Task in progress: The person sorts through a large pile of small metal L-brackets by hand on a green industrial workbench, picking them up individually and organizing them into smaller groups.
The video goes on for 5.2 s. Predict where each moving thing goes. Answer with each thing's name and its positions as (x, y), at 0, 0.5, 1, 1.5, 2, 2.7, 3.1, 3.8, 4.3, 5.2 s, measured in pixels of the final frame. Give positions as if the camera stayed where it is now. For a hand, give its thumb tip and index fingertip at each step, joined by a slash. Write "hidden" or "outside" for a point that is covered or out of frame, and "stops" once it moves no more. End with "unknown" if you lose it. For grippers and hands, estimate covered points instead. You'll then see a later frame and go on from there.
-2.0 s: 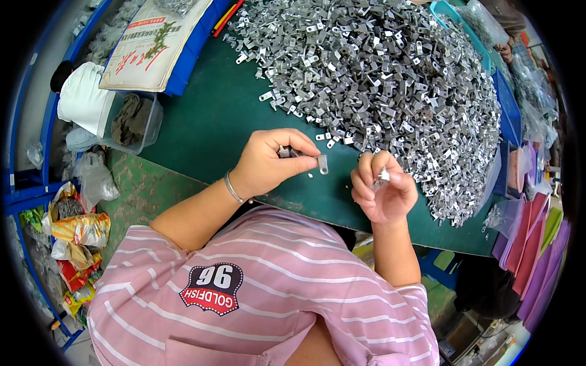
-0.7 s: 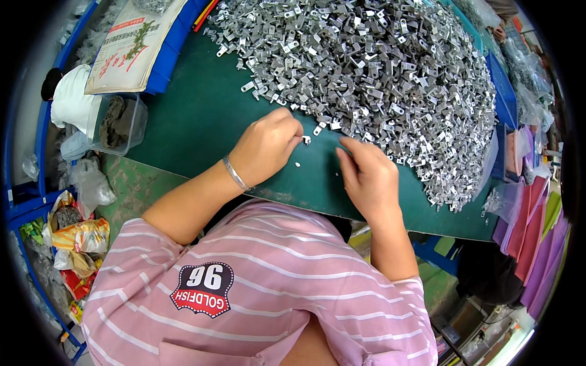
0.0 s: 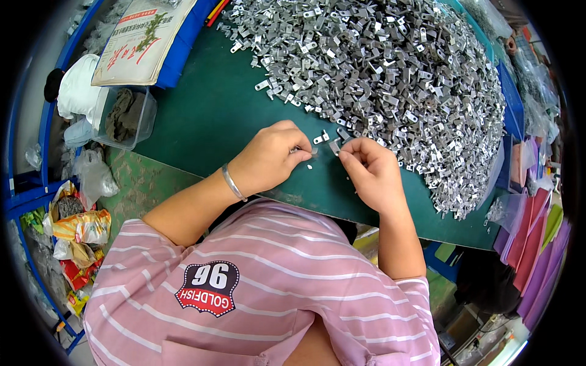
handful of metal brackets: (295, 150) (290, 150) (289, 144) (296, 140) (300, 145) (286, 162) hidden hidden (307, 147) (293, 157)
metal L-bracket: (321, 138) (321, 138) (321, 138) (321, 137) (327, 153) (298, 147) hidden hidden hidden hidden
metal L-bracket: (334, 146) (334, 163) (334, 163) (362, 172) hidden hidden hidden hidden hidden hidden
metal L-bracket: hidden hidden hidden hidden hidden (337, 143) (339, 143) (333, 154) (339, 152) (318, 147)
metal L-bracket: hidden hidden hidden hidden hidden (368, 149) (366, 151) (379, 174) (380, 165) (356, 160)
left hand: (304, 154)/(307, 148) (308, 158)/(308, 151) (306, 154)/(317, 143) (316, 146)/(316, 132) (321, 149)/(329, 143) (301, 135)/(310, 142) (332, 145)/(334, 136) (322, 155)/(330, 147) (332, 154)/(331, 154) (315, 142)/(319, 139)
right hand: (343, 155)/(344, 156) (337, 169)/(340, 156) (349, 162)/(351, 151) (359, 177)/(361, 173) (343, 144)/(351, 133) (379, 147)/(378, 141) (371, 151)/(369, 147) (395, 170)/(380, 169) (394, 164)/(381, 160) (361, 156)/(362, 150)

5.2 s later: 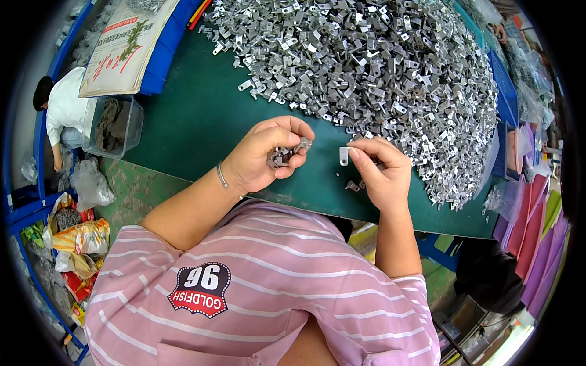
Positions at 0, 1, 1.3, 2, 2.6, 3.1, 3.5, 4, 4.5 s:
handful of metal brackets: (280, 156) (419, 330) (409, 289) (378, 208) (341, 175) (322, 159) (311, 156) (307, 162) (299, 157)
small bunch of metal brackets: hidden hidden hidden hidden hidden (378, 165) (383, 195) (397, 203) (395, 213)
metal L-bracket: hidden hidden hidden hidden hidden (339, 148) (342, 154) (329, 155) hidden
metal L-bracket: hidden hidden hidden hidden hidden hidden (382, 166) (399, 176) hidden
left hand: (301, 139)/(306, 137) outside outside/(399, 359) (400, 243)/(386, 231) (355, 153)/(349, 146) (342, 146)/(337, 149) (337, 147)/(336, 152) (316, 138)/(324, 149) (308, 139)/(317, 139)
right hand: (351, 151)/(351, 145) (370, 143)/(366, 136) (379, 151)/(370, 138) (369, 147)/(375, 149) (377, 159)/(382, 159) (372, 156)/(374, 155) (388, 165)/(375, 156) (401, 175)/(391, 167) (400, 181)/(395, 179)

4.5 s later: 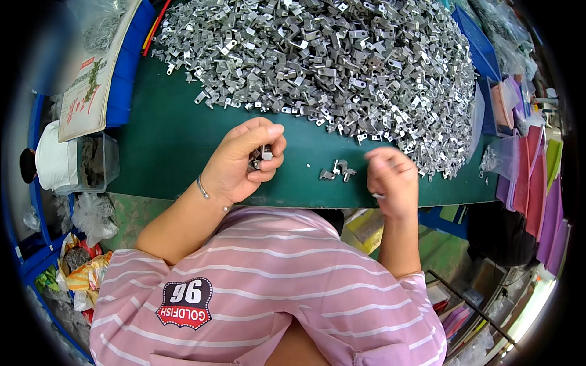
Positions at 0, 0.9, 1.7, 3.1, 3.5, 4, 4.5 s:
handful of metal brackets: (260, 157) (260, 157) (272, 173) (228, 138) hidden hidden hidden
small bunch of metal brackets: (378, 194) hidden (334, 163) (328, 138) (352, 149) (376, 160) hidden
left hand: (266, 137)/(275, 135) (272, 136)/(276, 138) (287, 145)/(294, 148) (239, 137)/(240, 129) (252, 151)/(251, 144) (303, 176)/(303, 169) (273, 133)/(275, 119)
right hand: (376, 160)/(371, 158) (344, 138)/(340, 128) (307, 149)/(308, 155) (303, 134)/(304, 134) (295, 142)/(291, 136) (365, 154)/(365, 151) (314, 138)/(308, 129)

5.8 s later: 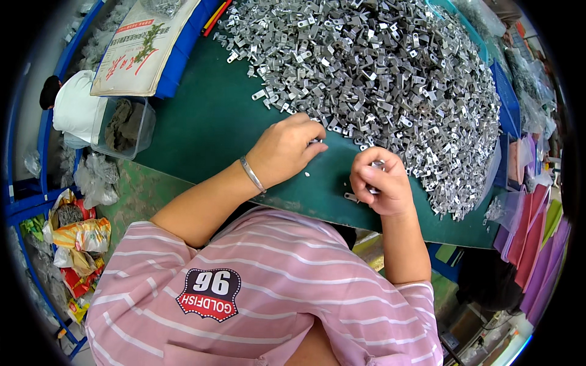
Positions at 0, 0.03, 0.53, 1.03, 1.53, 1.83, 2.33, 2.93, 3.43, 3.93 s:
handful of metal brackets: hidden hidden (281, 152) (264, 142) (298, 124) (293, 128) (284, 165) (292, 113) (294, 134) (271, 123)
small bunch of metal brackets: (375, 177) (373, 173) (359, 165) (348, 159) (361, 171) (374, 176) (373, 153) (349, 155) (353, 153) hidden
metal L-bracket: hidden hidden hidden (326, 152) (335, 164) (352, 167) hidden hidden hidden hidden
metal L-bracket: hidden hidden hidden (311, 121) (312, 120) (315, 125) (326, 149) hidden hidden hidden
left hand: (316, 144)/(321, 134) (316, 144)/(321, 134) (298, 138)/(303, 138) (271, 119)/(278, 123) (306, 126)/(306, 118) (309, 130)/(309, 125) (310, 144)/(318, 143) (314, 118)/(310, 107) (304, 137)/(306, 130) (286, 123)/(286, 115)
right hand: (363, 167)/(358, 168) (355, 167)/(352, 168) (323, 129)/(333, 131) (336, 154)/(346, 154) (336, 170)/(339, 171) (360, 171)/(355, 171) (349, 148)/(350, 148) (348, 141)/(348, 135) (340, 142)/(345, 138) (324, 105)/(327, 102)

